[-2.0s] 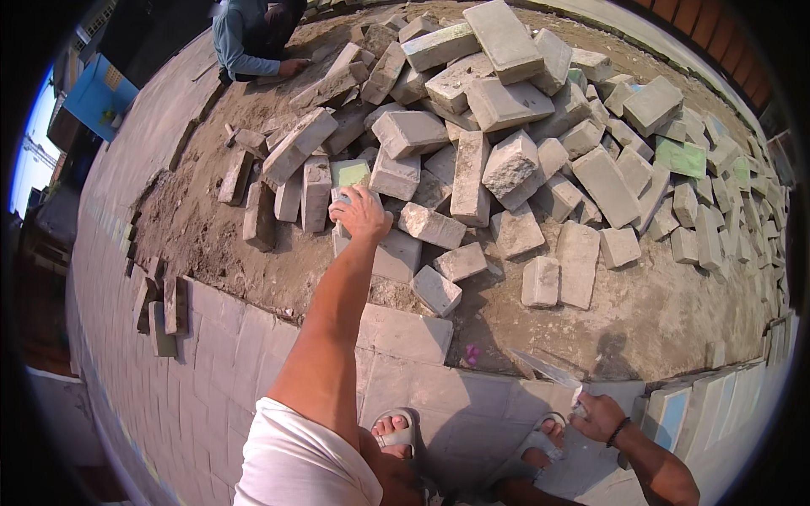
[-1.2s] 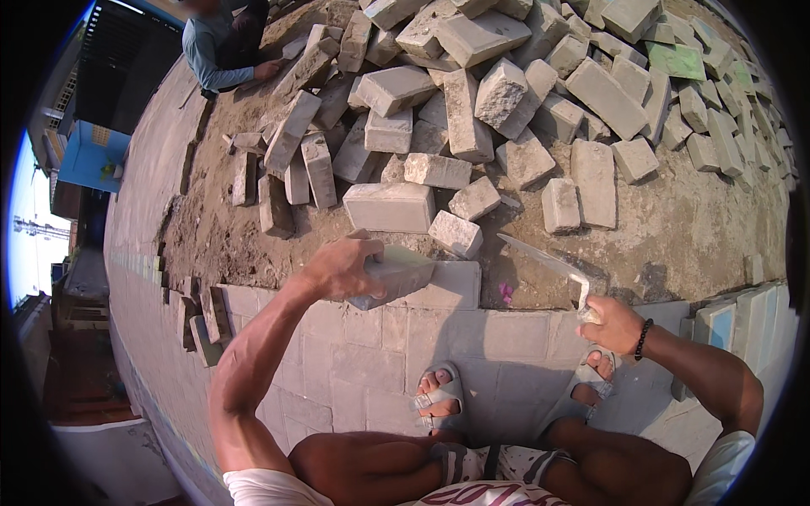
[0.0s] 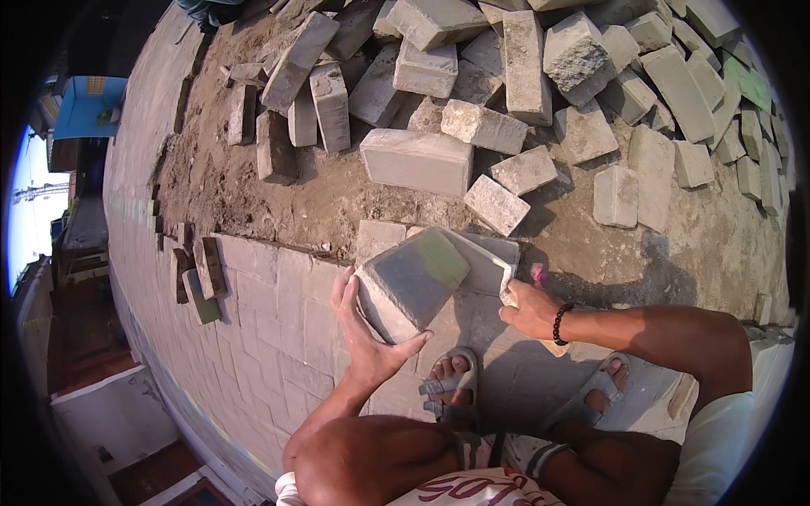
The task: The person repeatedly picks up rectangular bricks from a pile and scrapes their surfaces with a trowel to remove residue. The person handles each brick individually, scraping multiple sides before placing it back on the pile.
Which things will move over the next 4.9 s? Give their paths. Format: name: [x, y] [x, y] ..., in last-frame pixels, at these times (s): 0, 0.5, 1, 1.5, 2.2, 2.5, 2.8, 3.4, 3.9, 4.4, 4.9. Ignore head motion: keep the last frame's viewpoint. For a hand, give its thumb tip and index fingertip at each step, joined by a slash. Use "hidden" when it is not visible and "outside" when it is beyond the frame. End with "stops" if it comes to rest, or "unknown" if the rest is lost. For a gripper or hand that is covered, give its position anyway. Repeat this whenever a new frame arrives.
metal trowel with wooden handle: [497, 262] [451, 298] [486, 255] [490, 251] [510, 235] [464, 330] [523, 267] [510, 273] [522, 263] [511, 265] [459, 283]
green and blue painted brick: [411, 283] [399, 291] [394, 293] [392, 295] [396, 294] [431, 299] [450, 316] [452, 323] [439, 316] [424, 309] [391, 291]
left hand: [430, 334]/[353, 277] [392, 327]/[330, 291] [387, 331]/[331, 296] [385, 330]/[330, 297] [395, 337]/[336, 292] [436, 365]/[387, 314] [448, 372]/[418, 330] [453, 370]/[419, 340] [443, 368]/[411, 331] [427, 367]/[372, 332] [366, 329]/[339, 314]
right hand: [497, 309]/[508, 304] [499, 343]/[505, 320] [527, 295]/[528, 277] [529, 299]/[534, 281] [534, 289]/[544, 271] [520, 378]/[526, 355] [550, 324]/[562, 305] [522, 319]/[536, 308] [544, 324]/[553, 304] [530, 326]/[542, 310] [499, 329]/[508, 310]

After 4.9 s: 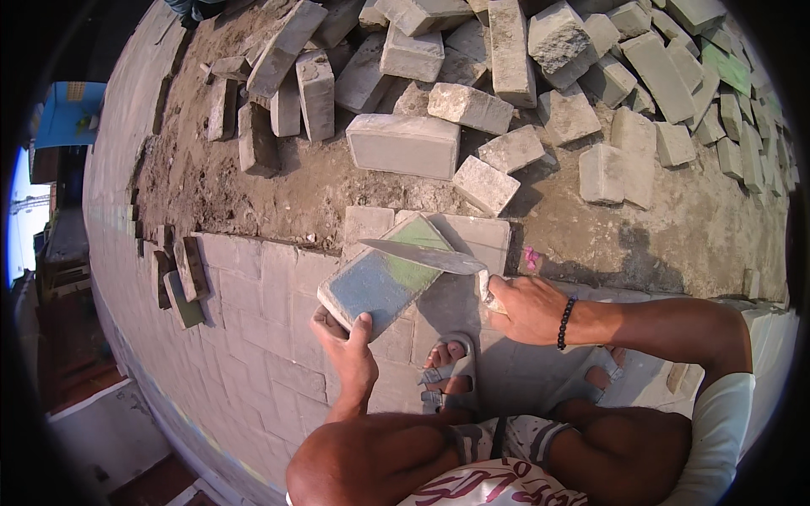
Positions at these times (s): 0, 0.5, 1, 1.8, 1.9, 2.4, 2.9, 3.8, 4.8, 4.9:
metal trowel with wooden handle: [456, 263] [485, 245] [463, 279] [424, 262] [431, 238] [479, 207] [470, 260] [497, 181] [416, 290] [435, 272]
green and blue painted brick: [386, 275] [382, 281] [387, 280] [398, 280] [397, 280] [395, 278] [398, 283] [390, 224] [386, 278] [382, 278]
left hand: [361, 315]/[332, 302] [353, 317]/[343, 303] [390, 318]/[332, 291] [426, 303]/[370, 264] [427, 302]/[372, 263] [433, 287]/[381, 242] [407, 324]/[365, 237] [423, 273]/[342, 199] [412, 317]/[335, 303] [407, 316]/[333, 296]
right hand: [500, 308]/[507, 289] [504, 293]/[513, 276] [496, 326]/[506, 309] [470, 297]/[480, 280] [468, 281]/[479, 268] [486, 251]/[498, 232] [520, 308]/[526, 286] [532, 280]/[540, 251] [474, 337]/[478, 313] [480, 324]/[484, 302]

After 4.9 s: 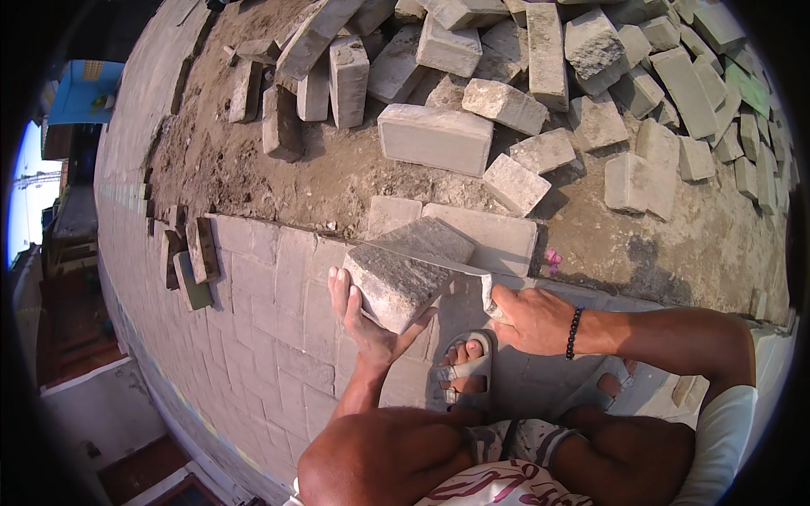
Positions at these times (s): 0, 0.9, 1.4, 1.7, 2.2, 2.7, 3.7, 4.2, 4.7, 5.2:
metal trowel with wooden handle: [461, 268] [433, 244] [458, 217] [457, 244] [435, 239] [399, 273] [462, 239] [494, 240] [575, 276] [634, 360]
green and blue painted brick: [408, 271] [382, 257] [376, 279] [374, 283] [375, 296] [357, 289] [336, 295] [337, 293] [343, 282] [546, 273]
left hand: [428, 311]/[357, 286] [386, 302]/[332, 284] [372, 322]/[330, 311] [371, 326]/[328, 313] [344, 327]/[361, 318] [323, 329]/[353, 318] [306, 320]/[329, 314] [289, 302]/[286, 289] [334, 311]/[334, 259] [508, 304]/[594, 288]
right hand: [503, 323]/[507, 301] [487, 284]/[491, 269] [476, 284]/[483, 263] [474, 300]/[480, 287] [481, 297]/[485, 277] [464, 309]/[463, 293] [496, 287]/[498, 266] [520, 294]/[525, 271] [589, 330]/[595, 310] [616, 410]/[625, 397]

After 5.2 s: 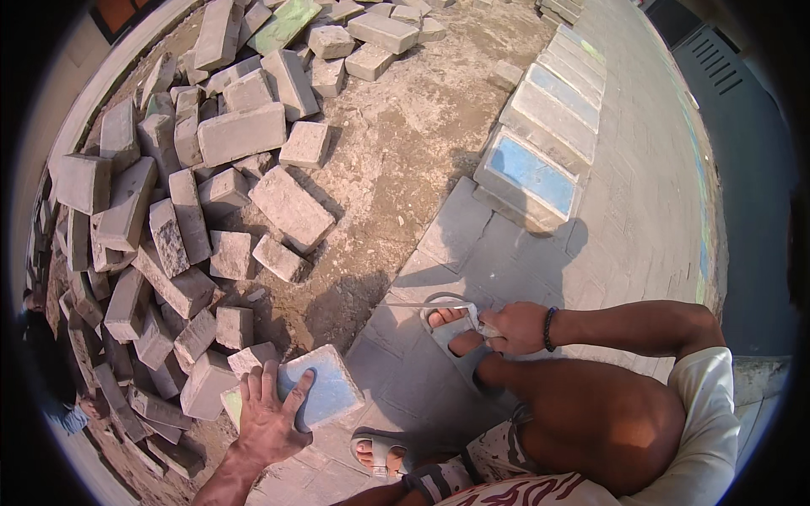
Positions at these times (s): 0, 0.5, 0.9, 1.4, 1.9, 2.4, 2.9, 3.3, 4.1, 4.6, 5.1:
metal trowel with wooden handle: [449, 305] [447, 318] [450, 316] [412, 306] [385, 326] [394, 320] [388, 323] [365, 310] [282, 416] [268, 381] [261, 375]
green and blue painted brick: [297, 393] [533, 166] [532, 160] [532, 160] [532, 160] [532, 160] [532, 160] [532, 160] hidden hidden hidden
plain gray brick: [123, 423] [123, 423] [123, 423] [123, 423] [123, 423] [116, 397] [104, 410] [182, 454] [249, 487] [239, 492] [235, 491]
left hand: [306, 432]/[311, 372] [536, 188]/[572, 169] [432, 248]/[463, 216] [300, 388]/[290, 377] [163, 407]/[158, 415] [122, 417]/[130, 411] [105, 388]/[80, 391] [187, 430]/[154, 419] [314, 484]/[285, 487] [317, 486]/[282, 488] [312, 484]/[278, 482]
right hand: [492, 341]/[489, 322] [491, 351]/[487, 335] [489, 337]/[484, 319] [463, 324]/[453, 304] [430, 341]/[419, 321] [438, 339]/[429, 315] [431, 338]/[422, 315] [421, 334]/[409, 307] [336, 430]/[317, 414] [314, 404]/[300, 387] [305, 389]/[293, 374]

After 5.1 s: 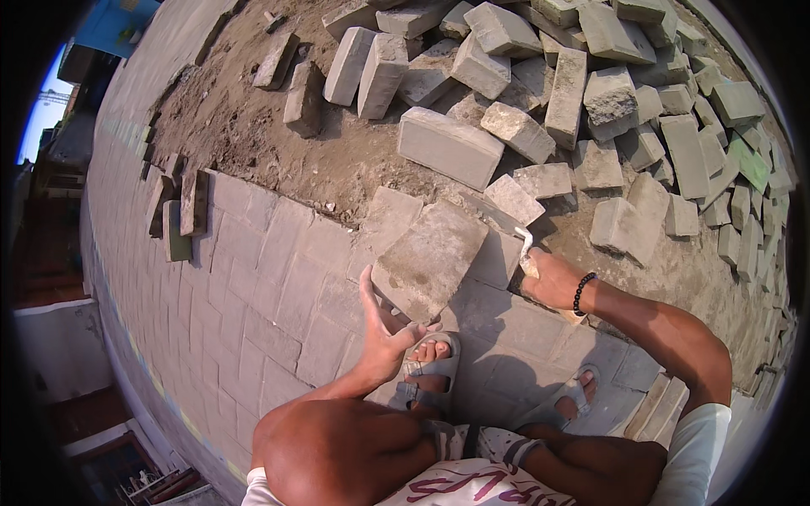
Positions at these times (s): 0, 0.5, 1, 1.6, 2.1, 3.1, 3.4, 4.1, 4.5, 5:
metal trowel with wooden handle: [518, 230] [507, 245] [519, 244] [430, 307] [481, 231] [444, 301] [488, 219] [491, 231] [458, 260] [459, 255]
plain gray brick: [429, 261] [424, 262] [424, 270] [414, 248] [403, 260] [396, 243] [395, 253] [381, 266] stops
left hand: [423, 329]/[376, 267] [408, 321]/[370, 278] [391, 293]/[387, 286] [406, 306]/[364, 272] [412, 307]/[367, 270] [422, 304]/[381, 268] [414, 300]/[369, 268] [349, 311]/[324, 281] [351, 315]/[323, 283] [313, 281]/[351, 296]
right hand: [523, 289]/[530, 269] [520, 308]/[527, 290] [529, 291]/[537, 271] [492, 348]/[497, 325] [504, 293]/[515, 276] [492, 358]/[499, 331] [507, 273]/[516, 258] [495, 296]/[501, 290] [458, 314]/[464, 307] [462, 308]/[467, 302]

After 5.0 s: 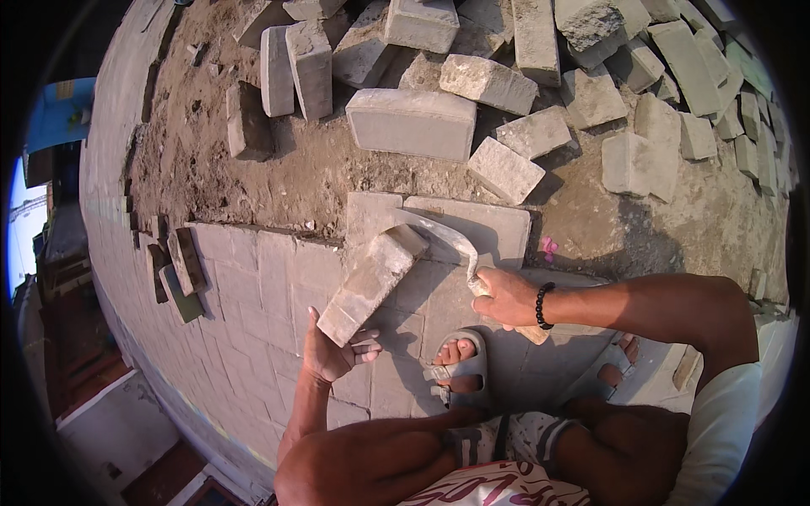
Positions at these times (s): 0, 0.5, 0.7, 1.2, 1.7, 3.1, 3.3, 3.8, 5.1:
metal trowel with wooden handle: [458, 243] [448, 298] [499, 251] [481, 254] [453, 278] [540, 252] [525, 280] [523, 306] [557, 346]
plain gray brick: [372, 285] [404, 295] [407, 298] [401, 300] [398, 294] [400, 292] [399, 290] [401, 290] [424, 299]
left hand: [315, 308]/[359, 310] [365, 331]/[320, 294] [373, 333]/[338, 295] [358, 330]/[356, 306] [331, 319]/[360, 300] [347, 311]/[345, 290] [347, 303]/[343, 285] [356, 303]/[350, 292] [401, 323]/[370, 302]
right hand: [474, 304]/[480, 292] [504, 358]/[503, 329] [523, 319]/[526, 296] [527, 328]/[527, 305] [518, 335]/[520, 308] [598, 281]/[587, 260] [592, 294]/[577, 278] [577, 357]/[580, 327] [595, 395]/[604, 374]

